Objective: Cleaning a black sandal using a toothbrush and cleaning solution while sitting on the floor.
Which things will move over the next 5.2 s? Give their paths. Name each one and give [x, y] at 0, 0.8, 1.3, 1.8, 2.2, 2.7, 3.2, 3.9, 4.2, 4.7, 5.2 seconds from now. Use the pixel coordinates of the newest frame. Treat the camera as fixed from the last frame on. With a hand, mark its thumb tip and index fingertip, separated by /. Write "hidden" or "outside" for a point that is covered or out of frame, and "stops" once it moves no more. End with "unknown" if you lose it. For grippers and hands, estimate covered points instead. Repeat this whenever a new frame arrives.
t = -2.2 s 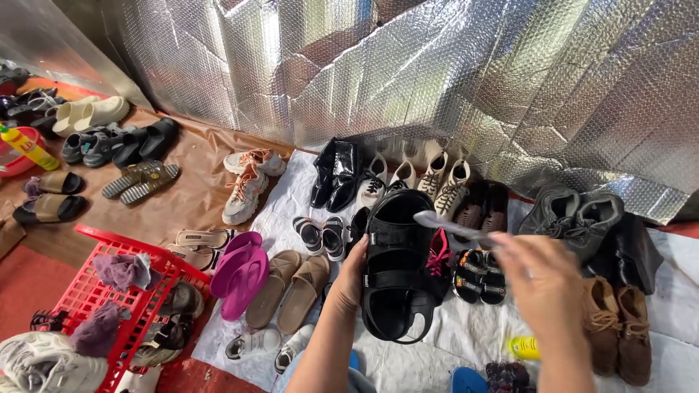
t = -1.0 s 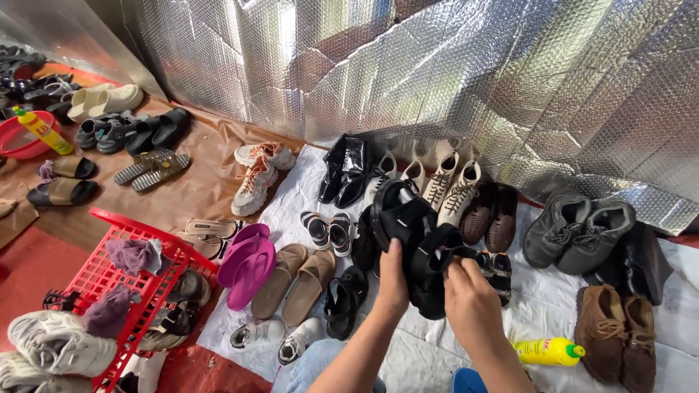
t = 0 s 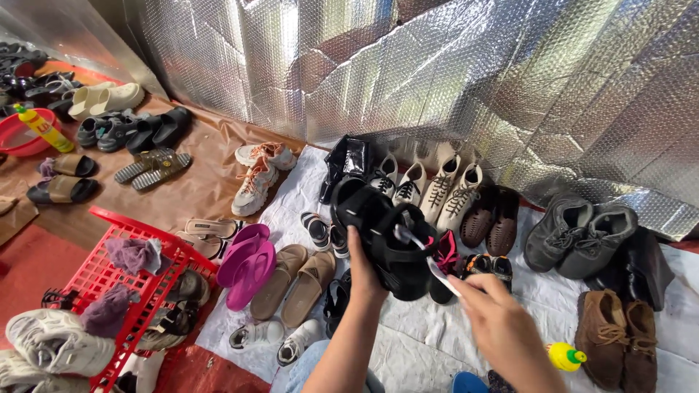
black strap sandal: [382, 238] [357, 234] [384, 233] [392, 234] [372, 239] [403, 252] [367, 231] [414, 248] [364, 230] [372, 236] [373, 235]
white and purple toothbrush: [430, 262] [456, 281] [464, 244] [411, 262] [448, 260] [444, 268] [454, 277] [430, 252] [442, 279] [437, 288] [465, 284]
left hand: [352, 227]/[380, 210] [318, 227]/[353, 209] [352, 226]/[382, 211] [376, 231]/[382, 217] [334, 230]/[360, 210] [368, 233]/[404, 229] [331, 221]/[363, 206] [387, 231]/[408, 222] [329, 218]/[358, 203] [335, 226]/[361, 209] [335, 222]/[376, 206]
right hand: [465, 306]/[451, 278] [498, 311]/[479, 289] [477, 280]/[474, 300] [437, 297]/[436, 279] [473, 299]/[463, 283] [445, 286]/[458, 294] [488, 306]/[483, 304] [460, 284]/[454, 262] [479, 311]/[466, 284] [475, 316]/[458, 292] [493, 306]/[485, 295]

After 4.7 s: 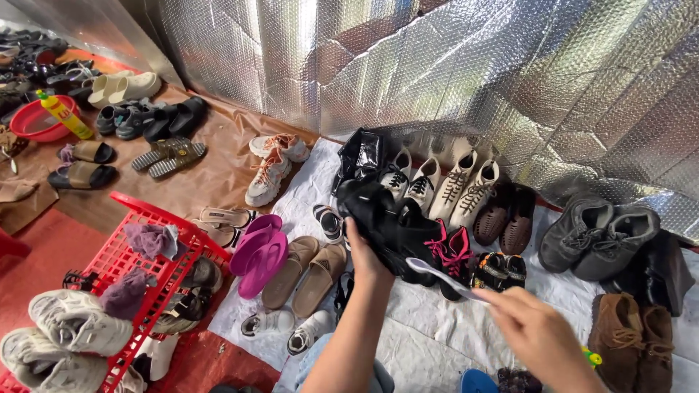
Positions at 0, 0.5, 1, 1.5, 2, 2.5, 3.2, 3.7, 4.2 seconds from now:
black strap sandal: [388, 229] [388, 229] [415, 238] [375, 225] [384, 234] [370, 230] [383, 225] [419, 217] [455, 225]
white and purple toothbrush: [453, 284] [483, 281] [461, 277] [470, 278] [476, 257] [420, 262] [474, 268] [482, 225] [494, 221]
left hand: [351, 218]/[377, 202] [351, 214]/[393, 199] [374, 221]/[418, 214] [339, 217]/[376, 197] [344, 206]/[387, 189] [332, 225]/[363, 211] [361, 214]/[387, 199] [407, 222]/[408, 214] [442, 232]/[439, 222]
right hand: [491, 313]/[475, 288] [511, 304]/[503, 293] [459, 289]/[468, 286] [504, 311]/[492, 298] [503, 296]/[493, 268] [452, 306]/[441, 276] [499, 314]/[491, 280] [496, 272]/[496, 243] [504, 267]/[506, 241]

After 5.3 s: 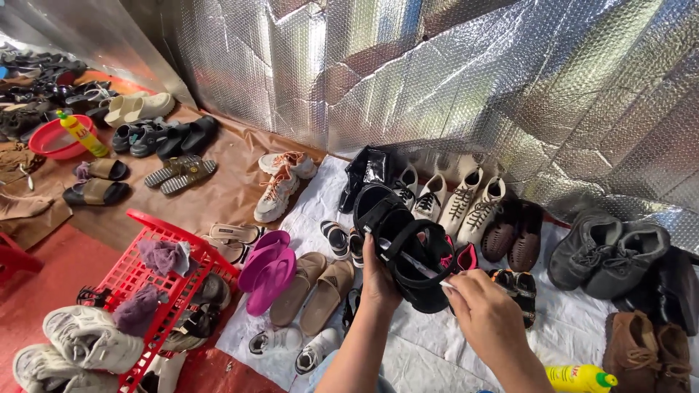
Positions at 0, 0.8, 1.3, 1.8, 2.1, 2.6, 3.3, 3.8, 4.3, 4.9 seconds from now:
black strap sandal: [402, 248] [413, 254] [407, 250] [391, 248] [435, 283] [460, 298] [446, 254] [471, 257] [501, 325] [531, 352]
white and purple toothbrush: [428, 272] [452, 290] [453, 283] [530, 263] [479, 295] hidden hidden hidden hidden hidden
yellow bottle with green cap: [579, 379] [579, 379] [579, 379] [579, 379] [579, 379] [579, 379] [571, 382] [596, 382] [603, 382] [604, 385]
left hand: [370, 233]/[403, 222] [375, 232]/[409, 221] [368, 231]/[405, 217] [353, 229]/[387, 215] [388, 249]/[429, 247] [400, 252]/[436, 251] [394, 237]/[416, 235] [418, 232]/[444, 232] [458, 294]/[480, 312] [496, 325]/[512, 344]
right hand: [447, 291]/[450, 284] [472, 313]/[463, 290] [481, 307]/[474, 290] [567, 309]/[557, 289] [487, 315]/[485, 290] [580, 334]/[595, 293] [552, 379]/[583, 392] [577, 378]/[598, 376] [579, 376]/[613, 380] outside/[537, 370]

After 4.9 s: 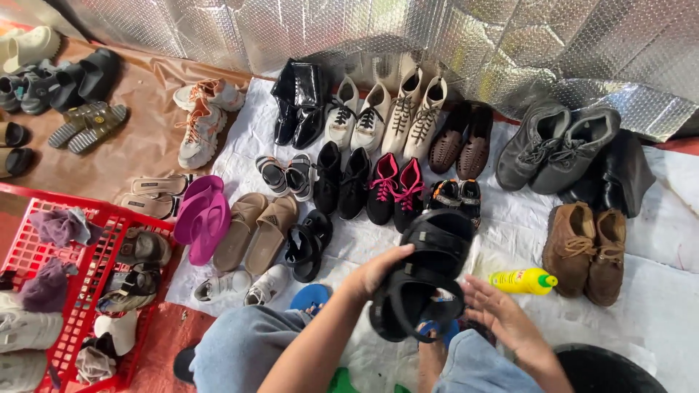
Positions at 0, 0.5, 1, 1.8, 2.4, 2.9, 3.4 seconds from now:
black strap sandal: [423, 276] [381, 275] [361, 277] [356, 270] stops
white and purple toothbrush: hidden [475, 267] [611, 344] [557, 298] [547, 228] [419, 204] [407, 218]
yellow bottle with green cap: [522, 282] [522, 282] [522, 282] [520, 282] [471, 258] [322, 228] [305, 225]
left hand: [411, 247]/[429, 261] [386, 250]/[394, 255] [367, 272]/[353, 261] [334, 262]/[322, 242] [460, 297]/[441, 202] [345, 245]/[321, 189] [342, 229]/[337, 185]
right hand: [479, 298]/[464, 277] [482, 308]/[471, 286] [573, 320]/[568, 326] [515, 284]/[538, 290] [458, 265]/[478, 234] [421, 240]/[418, 216] [418, 254]/[413, 228]

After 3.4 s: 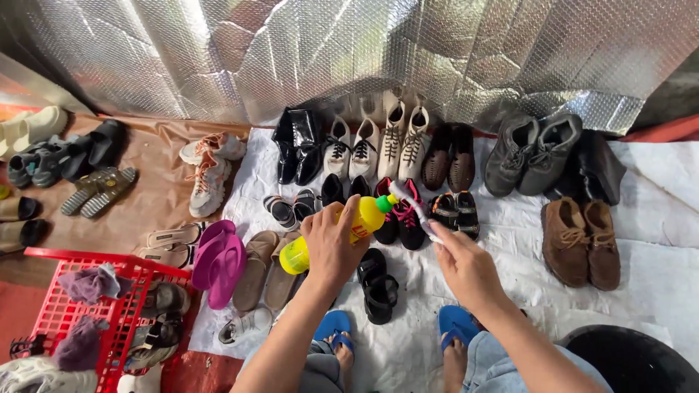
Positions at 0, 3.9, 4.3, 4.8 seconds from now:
black strap sandal: [377, 286] [375, 272] [371, 198] [303, 191]
white and purple toothbrush: [422, 217] hidden [493, 223] [374, 223]
yellow bottle with green cap: [336, 234] [512, 262] stops
left hand: [366, 237]/[357, 197] [363, 283]/[364, 288] [351, 214]/[357, 210] [311, 196]/[331, 196]

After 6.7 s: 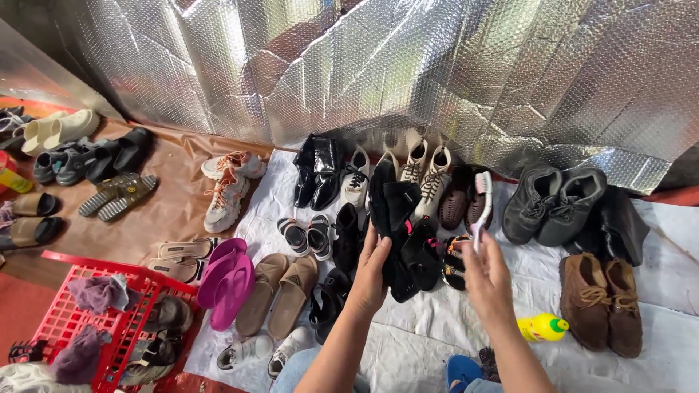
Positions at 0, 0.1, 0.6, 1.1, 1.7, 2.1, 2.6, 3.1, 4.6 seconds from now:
black strap sandal: [398, 229] [394, 228] [417, 244] [397, 234] [411, 249] [377, 222] [375, 218] [318, 210] [420, 250]
white and purple toothbrush: [482, 216] [467, 217] [442, 223] [412, 247] [461, 224] [484, 219] [410, 238] [431, 245] hidden
left hand: [387, 235]/[374, 208] [387, 238]/[368, 209] [408, 253]/[396, 215] [385, 239]/[385, 217] [396, 258]/[406, 229] [363, 230]/[380, 220] [377, 231]/[372, 204] [309, 221]/[327, 203] [415, 263]/[423, 247]
right hand: [465, 252]/[461, 240] [466, 257]/[456, 240] [461, 257]/[457, 233] [444, 274]/[434, 251] [483, 255]/[483, 228] [490, 261]/[492, 236] [430, 275]/[426, 249] [451, 280]/[439, 257] [450, 272]/[441, 260]

